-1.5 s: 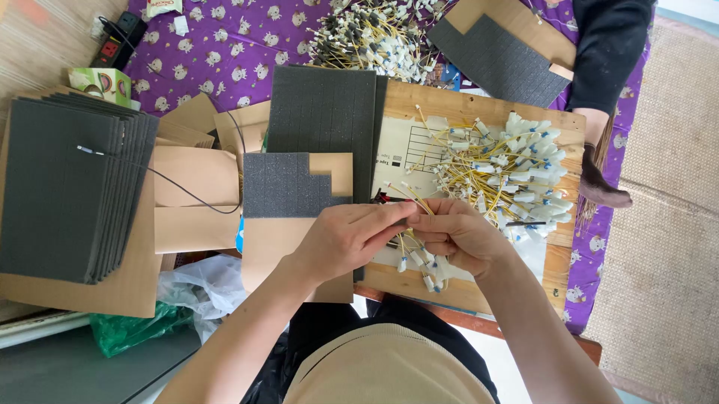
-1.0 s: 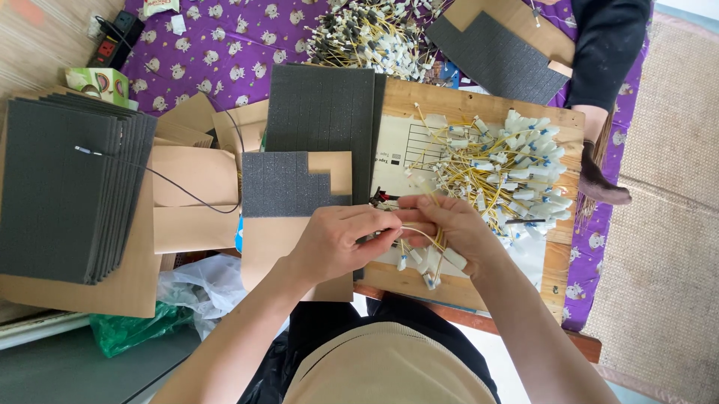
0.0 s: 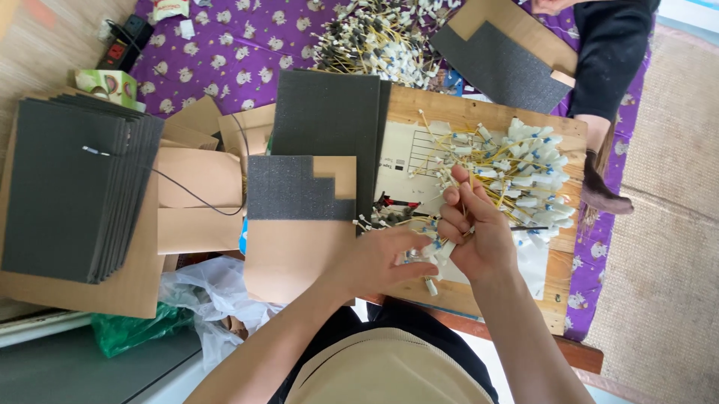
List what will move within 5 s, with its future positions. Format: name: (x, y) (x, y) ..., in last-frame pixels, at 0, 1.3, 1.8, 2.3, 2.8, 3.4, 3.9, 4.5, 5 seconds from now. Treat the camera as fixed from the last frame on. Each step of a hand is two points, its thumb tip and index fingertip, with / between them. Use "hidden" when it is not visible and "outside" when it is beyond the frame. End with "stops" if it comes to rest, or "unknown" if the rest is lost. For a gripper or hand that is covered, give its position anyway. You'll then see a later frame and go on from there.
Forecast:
small bunch of yellow wires with white connectors: (463, 213) (424, 209) (426, 204) (425, 202) (430, 202) (423, 200) (426, 201) (428, 200) (436, 196)
grey foam strip: hidden hidden (306, 168) (309, 170) (299, 172) (381, 217) (400, 213) (402, 212) (405, 203)
left hand: (435, 270)/(432, 247) (397, 236)/(406, 228) (298, 175)/(310, 152) (305, 181)/(311, 160) (307, 185)/(293, 166) (376, 224)/(374, 215) (397, 218)/(394, 216) (402, 202)/(395, 214) (387, 210)/(410, 218)
right hand: (463, 185)/(455, 171) (407, 203)/(401, 200) (407, 207)/(404, 201) (412, 212)/(413, 206) (415, 209)/(421, 199) (405, 208)/(408, 199) (409, 208)/(409, 198) (411, 208)/(410, 198) (419, 204)/(420, 195)

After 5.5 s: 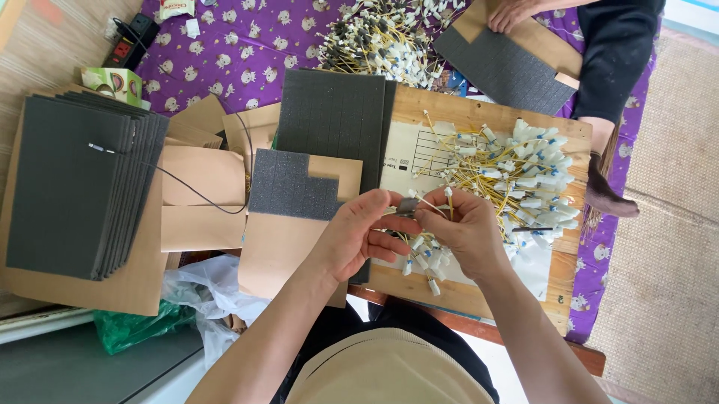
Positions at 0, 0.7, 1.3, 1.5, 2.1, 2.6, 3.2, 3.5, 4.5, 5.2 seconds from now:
small bunch of yellow wires with white connectors: (440, 209) (451, 206) (455, 207) (452, 207) (452, 210) (442, 215) (415, 213) (416, 212) (420, 206) (426, 207)
grey foam strip: (408, 206) (402, 222) (403, 211) (404, 208) (405, 228) hidden hidden hidden hidden hidden
grey foam strip: hidden hidden hidden hidden hidden hidden hidden hidden (367, 197) (402, 213)
left hand: (385, 196)/(406, 202) (393, 216)/(404, 210) (387, 202)/(400, 197) (389, 207)/(399, 182) (413, 245)/(413, 195) (407, 234)/(415, 217) (399, 231)/(396, 217) (340, 195)/(346, 190) (359, 210)/(353, 200) (401, 211)/(393, 220)
right hand: (419, 219)/(422, 211) (422, 213)/(432, 203) (422, 220)/(437, 208) (423, 221)/(436, 208) (422, 228)/(429, 207) (416, 225)/(413, 211) (414, 214)/(392, 189) (411, 214)/(396, 194) (415, 214)/(407, 200) (420, 214)/(409, 204)

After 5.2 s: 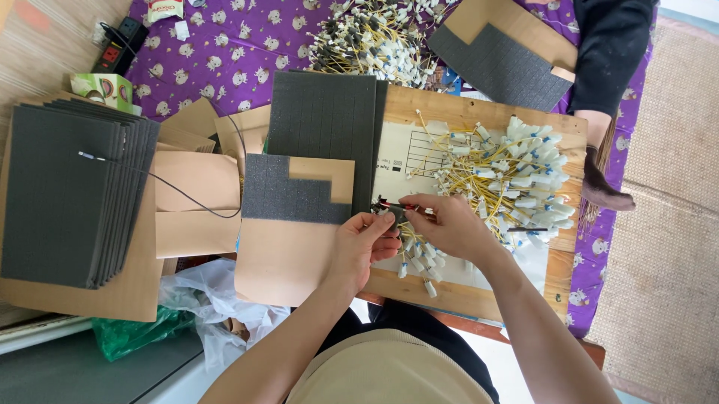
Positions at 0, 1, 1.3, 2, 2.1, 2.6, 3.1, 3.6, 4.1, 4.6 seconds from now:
small bunch of yellow wires with white connectors: (418, 210) (431, 215) (433, 224) (431, 241) (428, 242) (431, 237) (417, 238) (405, 220) (395, 206) (393, 207)
grey foam strip: (394, 217) (399, 211) (401, 222) (393, 221) (389, 221) (391, 231) hidden hidden hidden hidden
left hand: (393, 214)/(386, 224) (384, 203)/(404, 226) (392, 209)/(407, 212) (363, 189)/(384, 182) (365, 191)/(380, 180) (383, 222)/(393, 185) (390, 244)/(389, 212) (393, 225)/(395, 217) (310, 173)/(318, 165) (282, 184)/(271, 173)
right hand: (413, 217)/(401, 208) (413, 209)/(412, 205) (416, 221)/(415, 218) (411, 223)/(403, 225) (407, 225)/(400, 231) (406, 237)/(404, 233) (413, 229)/(398, 239) (399, 225)/(394, 200) (400, 208)/(398, 197) (401, 209)/(396, 200)

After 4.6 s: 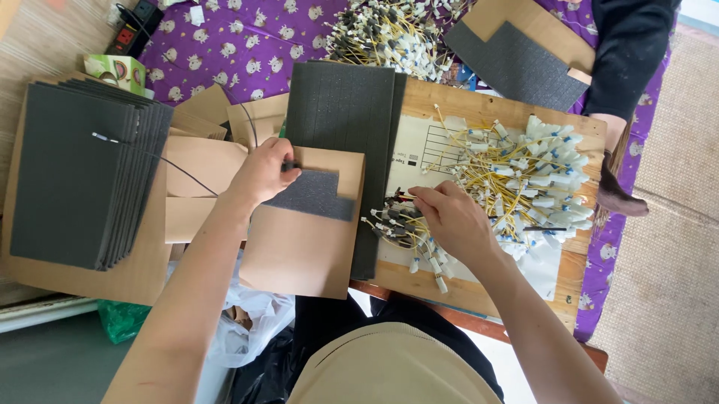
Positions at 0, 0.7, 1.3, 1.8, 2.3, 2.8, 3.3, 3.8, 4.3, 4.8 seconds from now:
small bunch of yellow wires with white connectors: (409, 199) (419, 200) (420, 200) (418, 201) (434, 201) (436, 209) (438, 213) (421, 225) hidden hidden
grey foam strip: (289, 166) (408, 209) (410, 210) (411, 207) (417, 198) (421, 208) (428, 211) (405, 221) hidden hidden
left hand: (296, 172)/(286, 161) (402, 216)/(399, 214) (407, 217)/(403, 216) (408, 203)/(400, 212) (397, 193)/(421, 213) (425, 224)/(419, 187) (420, 215)/(420, 173) (423, 228)/(420, 209) (406, 222)/(413, 214) (408, 223)/(414, 221)
right hand: (417, 201)/(412, 192) (426, 208)/(418, 200) (427, 207)/(418, 201) (426, 207)/(417, 200) (435, 202)/(433, 198) (445, 214)/(439, 213) (445, 220)/(441, 226) (435, 229)/(431, 230) (486, 222)/(506, 220) (482, 222)/(495, 220)

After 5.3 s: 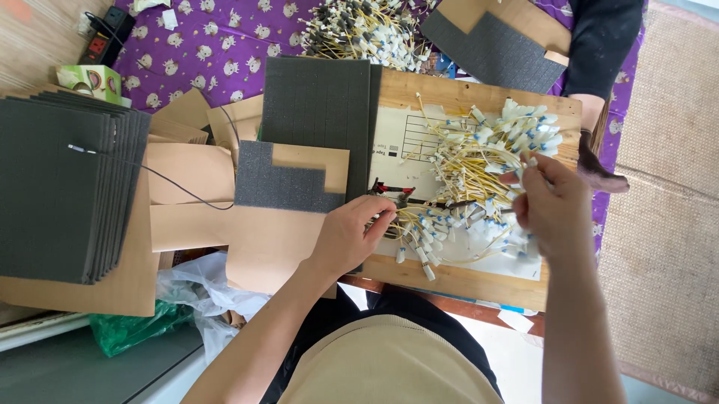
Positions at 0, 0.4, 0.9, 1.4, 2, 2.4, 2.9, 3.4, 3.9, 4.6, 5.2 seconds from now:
handful of yellow wires with white connectors: (528, 202) (571, 217) (565, 238) (541, 240) (463, 215) (429, 197) (409, 190) (409, 191) (423, 186) stops
grey foam strip: hidden hidden hidden hidden hidden (263, 159) (262, 158) (256, 155) (391, 203) (393, 200) (386, 187)
left hand: (390, 215)/(394, 211) (414, 218)/(418, 222) (496, 179)/(503, 194) (444, 151)/(447, 157) (416, 199)/(415, 182) (263, 174)/(268, 145) (266, 176)/(264, 153) (271, 169)/(246, 150) (391, 216)/(380, 218) (392, 189)/(385, 207) (381, 184)/(402, 198)
right hand: (525, 166)/(515, 159) (567, 170)/(555, 164) (579, 196)/(561, 182) (518, 222)/(533, 189) (418, 211)/(422, 207) (402, 193)/(405, 190) (388, 188)/(390, 182) (392, 188)/(394, 186) (403, 176)/(399, 181) (404, 181)/(403, 184) (400, 188)/(399, 178)

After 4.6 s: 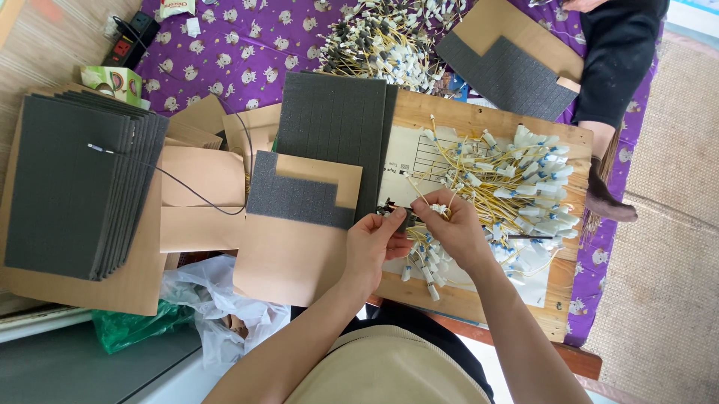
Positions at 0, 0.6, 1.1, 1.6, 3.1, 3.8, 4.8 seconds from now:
handful of yellow wires with white connectors: (434, 209) (437, 208) (456, 208) (462, 214) (410, 219) (419, 221) (423, 226)
grey foam strip: (404, 221) (401, 209) (411, 211) (410, 205) hidden hidden hidden
grey foam strip: hidden hidden hidden hidden (273, 165) (303, 153) (403, 219)
left hand: (405, 211)/(396, 227) (396, 207)/(414, 221) (398, 193)/(414, 199) (402, 195)/(407, 190) (275, 175)/(275, 160) (304, 166)/(290, 161) (405, 213)/(396, 227)
right hand: (417, 204)/(416, 206) (413, 211)/(413, 202) (423, 211)/(429, 201) (422, 215)/(429, 206) (418, 225)/(394, 209) (429, 225)/(400, 195) (420, 222)/(404, 196)

